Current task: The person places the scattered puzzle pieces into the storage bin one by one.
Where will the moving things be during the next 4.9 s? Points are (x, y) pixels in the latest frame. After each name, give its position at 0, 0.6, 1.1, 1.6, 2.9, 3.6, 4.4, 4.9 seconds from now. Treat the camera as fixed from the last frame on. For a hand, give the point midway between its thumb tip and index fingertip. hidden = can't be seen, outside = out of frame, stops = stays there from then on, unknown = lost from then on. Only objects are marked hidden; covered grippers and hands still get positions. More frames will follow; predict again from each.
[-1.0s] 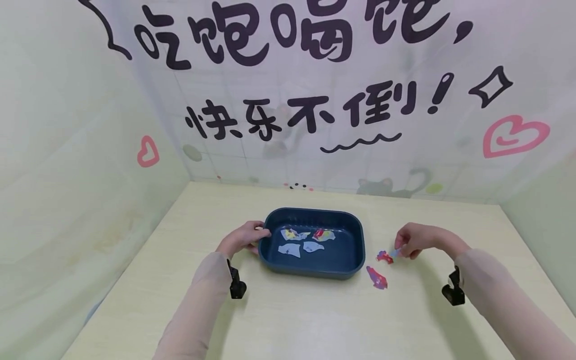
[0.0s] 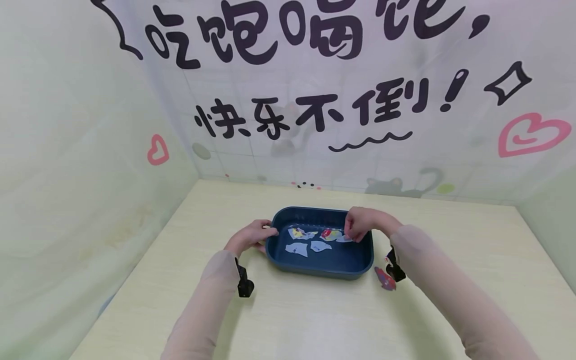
small red and purple puzzle piece: (389, 261) (389, 261) (389, 261) (389, 261) (389, 261) (391, 257) (392, 239) (372, 225)
right hand: (339, 236) (334, 241) (335, 242) (335, 240) (382, 252) (381, 258) (379, 240) (361, 225)

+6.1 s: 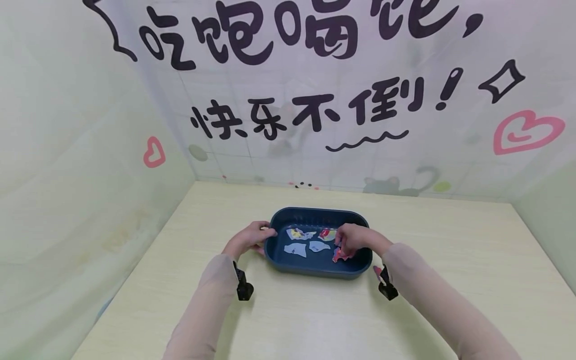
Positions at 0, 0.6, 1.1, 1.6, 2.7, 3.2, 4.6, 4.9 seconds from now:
long red and purple puzzle piece: (379, 273) (379, 273) (379, 273) (379, 273) (387, 280) (383, 278) (358, 241) (343, 243)
right hand: (331, 248) (330, 250) (334, 236) (355, 228) (367, 272) (366, 276) (342, 239) (328, 242)

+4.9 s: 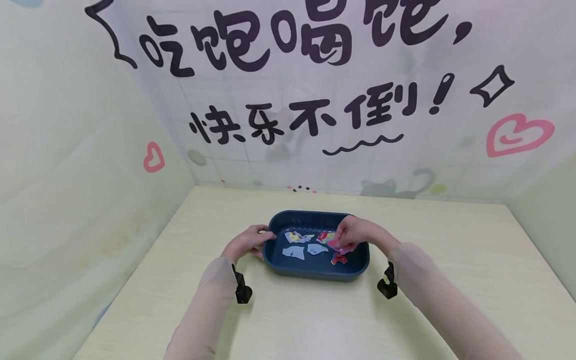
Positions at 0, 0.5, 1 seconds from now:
long red and purple puzzle piece: (340, 245) (318, 263) (314, 265)
right hand: (326, 244) (308, 257) (302, 259)

